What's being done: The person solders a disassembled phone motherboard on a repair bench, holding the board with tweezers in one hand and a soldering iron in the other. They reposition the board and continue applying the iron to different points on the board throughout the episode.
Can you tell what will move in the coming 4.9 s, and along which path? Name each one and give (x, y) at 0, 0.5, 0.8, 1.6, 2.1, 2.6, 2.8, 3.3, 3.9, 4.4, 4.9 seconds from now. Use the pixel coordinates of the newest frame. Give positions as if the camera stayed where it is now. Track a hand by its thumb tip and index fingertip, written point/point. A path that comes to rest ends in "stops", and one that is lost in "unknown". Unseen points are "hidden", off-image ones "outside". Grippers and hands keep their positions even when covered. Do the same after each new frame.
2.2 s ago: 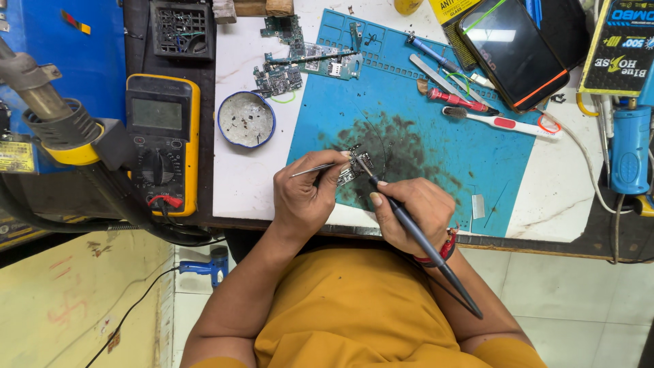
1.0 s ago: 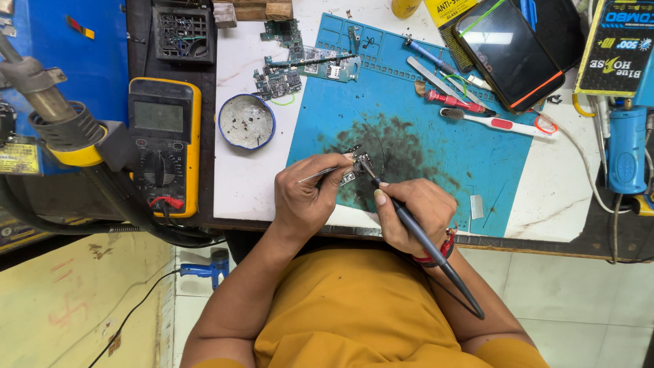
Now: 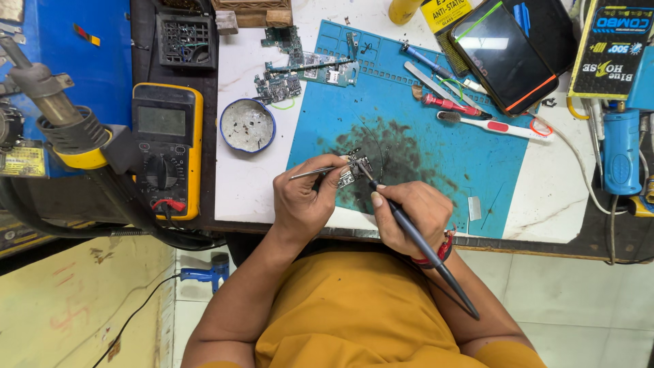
metal tweezers: (319, 171) (318, 171) (317, 171) (315, 170) (288, 165) (287, 166) (288, 164) (304, 162) (314, 164) stops
gray-blue soldering iron: (408, 228) (409, 226) (406, 227) (409, 229) (376, 177) (377, 176) (371, 188) (408, 188) (417, 228) stops
left hand: (344, 167)/(342, 158) (343, 167)/(340, 159) (342, 167)/(340, 160) (340, 166)/(338, 159) (321, 159)/(313, 151) (322, 161)/(314, 153) (321, 159)/(314, 152) (335, 159)/(330, 153) (341, 162)/(338, 159) stops
right hand: (378, 192)/(384, 190) (379, 190)/(385, 188) (376, 191)/(381, 189) (382, 191)/(385, 188) (334, 189)/(373, 137) (341, 188)/(372, 139) (357, 196)/(359, 150) (388, 175)/(406, 146) (378, 196)/(387, 193) stops

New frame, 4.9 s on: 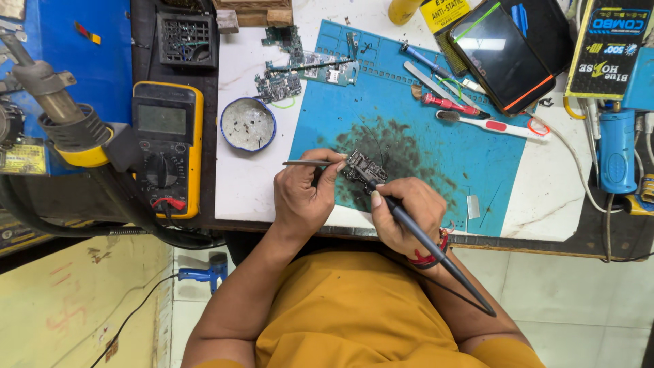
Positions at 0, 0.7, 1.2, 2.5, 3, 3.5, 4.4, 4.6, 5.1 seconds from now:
gray-blue soldering iron: (412, 228) (415, 228) (417, 227) (416, 229) (415, 229) (413, 229) (413, 228) (414, 223) (390, 196)
right hand: (377, 192)/(384, 189) (380, 196)/(388, 192) (381, 195)/(387, 192) (381, 198)/(388, 195) (381, 197)/(387, 194) (381, 196)/(387, 193) (378, 195)/(384, 192) (383, 192)/(390, 185) (365, 188)/(382, 161)

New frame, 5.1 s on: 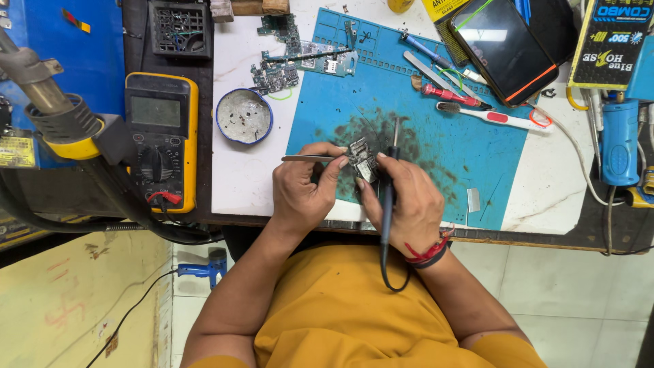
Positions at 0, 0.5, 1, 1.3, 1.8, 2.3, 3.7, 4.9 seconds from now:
gray-blue soldering iron: (389, 189) (423, 198) (427, 217) stops
right hand: (364, 182)/(381, 154) (393, 172)/(401, 161) (390, 183)/(395, 182) (389, 183)/(396, 184) (387, 184)/(393, 183) (386, 183)/(393, 183) stops

